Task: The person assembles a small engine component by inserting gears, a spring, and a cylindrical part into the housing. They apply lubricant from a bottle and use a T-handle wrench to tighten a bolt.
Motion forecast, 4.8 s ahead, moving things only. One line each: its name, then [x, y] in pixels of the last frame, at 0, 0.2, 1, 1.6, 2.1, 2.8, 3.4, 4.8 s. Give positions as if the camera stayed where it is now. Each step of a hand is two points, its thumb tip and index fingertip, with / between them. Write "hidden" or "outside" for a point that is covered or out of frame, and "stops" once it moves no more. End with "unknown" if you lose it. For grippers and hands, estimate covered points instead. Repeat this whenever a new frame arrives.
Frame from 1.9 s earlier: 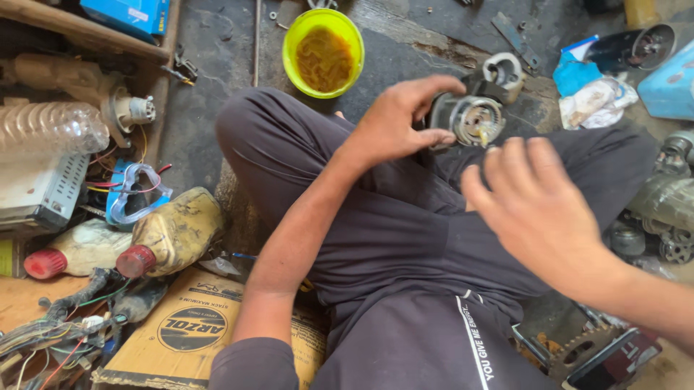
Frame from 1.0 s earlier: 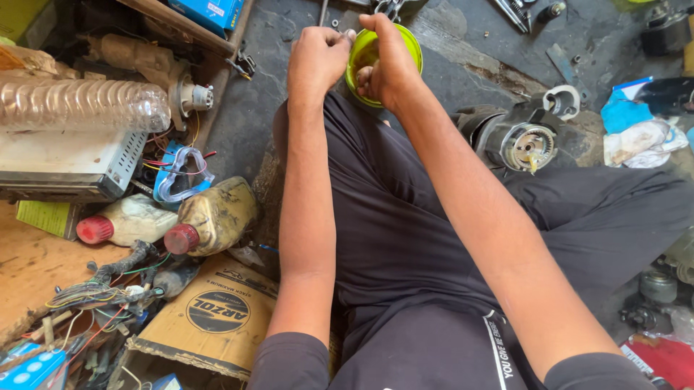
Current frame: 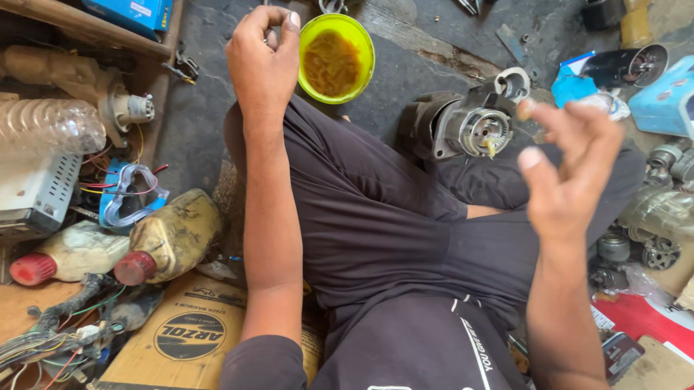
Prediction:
left hand: [290, 16]/[284, 20] [289, 21]/[284, 24] [292, 24]/[287, 28] [296, 27]/[289, 32] [365, 59]/[346, 33] [471, 155]/[473, 96] [454, 159]/[484, 100] [441, 111]/[474, 60]
right hand: [519, 149]/[570, 107] [463, 181]/[531, 133] [502, 174]/[578, 124] [492, 157]/[566, 105] [519, 181]/[581, 105] [487, 185]/[491, 133] [528, 160]/[510, 140] [476, 115]/[484, 94]

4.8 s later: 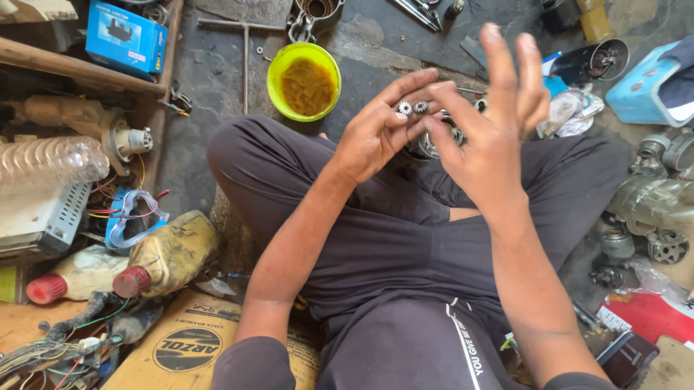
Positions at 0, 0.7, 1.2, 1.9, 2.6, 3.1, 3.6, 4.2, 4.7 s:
small metal planet gear: [421, 107] [475, 130] [452, 134] stops
small metal planet gear: [404, 108] hidden hidden [405, 102] [452, 128] [440, 129] stops
small metal planet gear: hidden hidden hidden [390, 117] [357, 113] [369, 117] [371, 111] [408, 133] [443, 145]
left hand: [401, 121]/[429, 72] [390, 101]/[402, 83] [390, 103]/[400, 93] [387, 105]/[416, 76] [354, 82]/[375, 74] [375, 92]/[385, 85] [369, 86]/[392, 75] [351, 114]/[423, 74] [392, 107]/[398, 71]
right hand: [432, 121]/[436, 101] [471, 141]/[480, 127] [451, 144]/[462, 137] [455, 146]/[468, 127] [450, 145]/[462, 138] [438, 141]/[449, 134] [441, 144]/[449, 138] [409, 145]/[422, 131] [441, 157]/[457, 154]

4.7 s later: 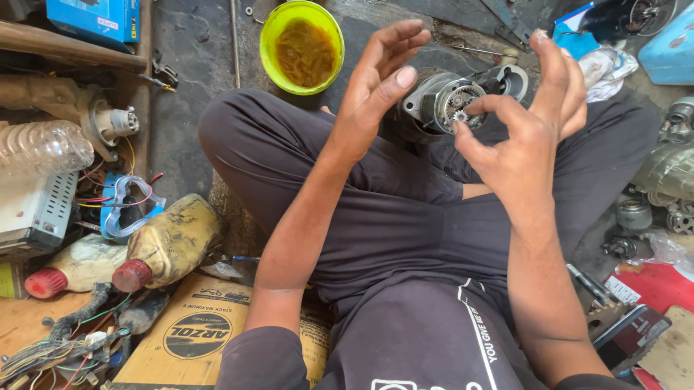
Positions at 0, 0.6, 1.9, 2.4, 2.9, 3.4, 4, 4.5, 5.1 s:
blue and white rag: [596, 63] [596, 63] [596, 63] [596, 63] [596, 63] [586, 52] [564, 134] [509, 195] [412, 73]
left hand: [405, 76]/[412, 32] [411, 77]/[415, 35] [445, 106]/[440, 57] [449, 118]/[446, 55] [447, 124]/[448, 58] [418, 78]/[412, 38] [443, 94]/[443, 56] [455, 115]/[477, 161] outside/[325, 43]
right hand: [457, 131]/[476, 127] [461, 133]/[473, 120] [466, 140]/[477, 118] [466, 152]/[467, 129] [469, 154]/[466, 132] [574, 79]/[602, 60] [571, 140]/[594, 149] [463, 242]/[482, 175] [636, 108]/[668, 78]

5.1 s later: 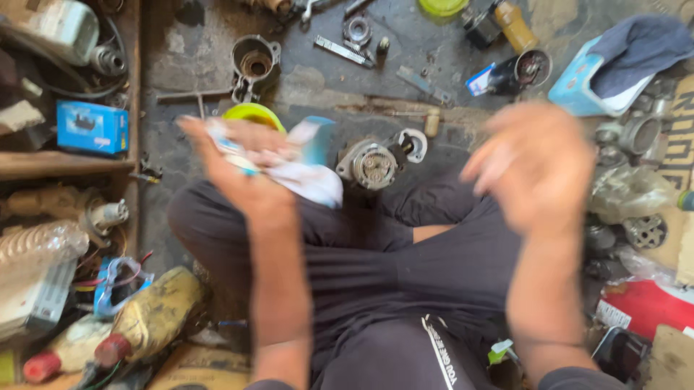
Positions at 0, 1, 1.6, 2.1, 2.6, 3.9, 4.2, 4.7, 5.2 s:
blue and white rag: [291, 165] [331, 122] [315, 129] [317, 125] [318, 129] stops
small amber oil bottle: [513, 26] [512, 25] [531, 81] [457, 156] [461, 156] [469, 157] [465, 170] [458, 172] [467, 153]
left hand: [188, 123]/[244, 146] [364, 125]/[351, 103] [367, 117]/[350, 91] [369, 117]/[352, 91] [371, 117]/[355, 93] stops
right hand: [499, 156]/[513, 132] [496, 35]/[518, 31] [552, 102]/[559, 72] [478, 163]/[476, 144] [481, 163]/[475, 142] [488, 165]/[482, 146] [484, 177]/[475, 156] [479, 178]/[470, 162] [484, 165]/[479, 146]

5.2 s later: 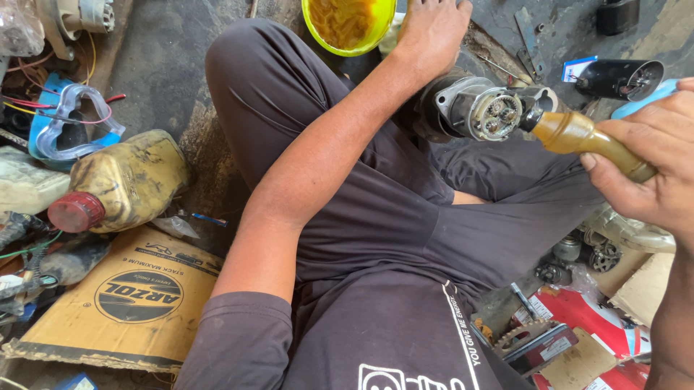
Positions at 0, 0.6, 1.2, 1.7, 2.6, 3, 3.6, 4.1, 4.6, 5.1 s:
blue and white rag: [395, 35] [393, 34] [395, 41] [456, 13] outside [428, 3] outside [423, 5] stops
small amber oil bottle: [586, 139] [585, 132] [662, 67] [577, 25] [572, 46] stops
round dark metal cover plate: hidden hidden hidden outside outside outside outside [630, 123] [544, 218] [539, 210]
left hand: [448, 41]/[459, 8] [435, 45]/[445, 16] [424, 47]/[435, 27] [471, 2]/outside outside outside [451, 36]/[462, 10] [471, 78]/[486, 41] [473, 95]/[484, 67] [464, 91]/[476, 63]
right hand: [587, 157]/[597, 137] [585, 151]/[596, 130] [626, 92]/[649, 65] [562, 16]/outside [475, 27]/outside [459, 47]/[454, 35] outside [607, 118]/[621, 123] [525, 238]/[551, 227] [508, 221]/[540, 203]

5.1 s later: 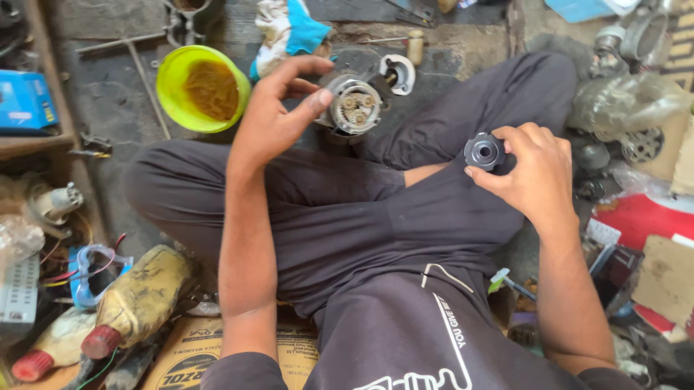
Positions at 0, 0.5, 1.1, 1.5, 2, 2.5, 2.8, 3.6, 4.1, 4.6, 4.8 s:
blue and white rag: [288, 32] [288, 32] [288, 32] [288, 32] [288, 32] [288, 32] [288, 32] [292, 27] [291, 12] [282, 21] [277, 3]
round dark metal cover plate: [485, 152] [356, 110] [352, 110] [354, 107] [353, 108] [341, 104] stops
left hand: [328, 99]/[326, 69] [334, 89]/[338, 81] [345, 104]/[343, 87] [346, 104]/[342, 86] [345, 103]/[342, 87] [303, 53]/[311, 49] [368, 145]/[347, 75] [302, 48]/[277, 12] outside [255, 5]/outside outside
right hand: [473, 172]/[493, 139] [351, 135]/[374, 91] [349, 136]/[373, 85] [350, 136]/[374, 86] [356, 135]/[387, 75] [371, 50]/[382, 102] [401, 47]/[405, 46] [405, 52]/[402, 35] [302, 9]/outside [286, 33]/[297, 9] [312, 48]/[325, 36]

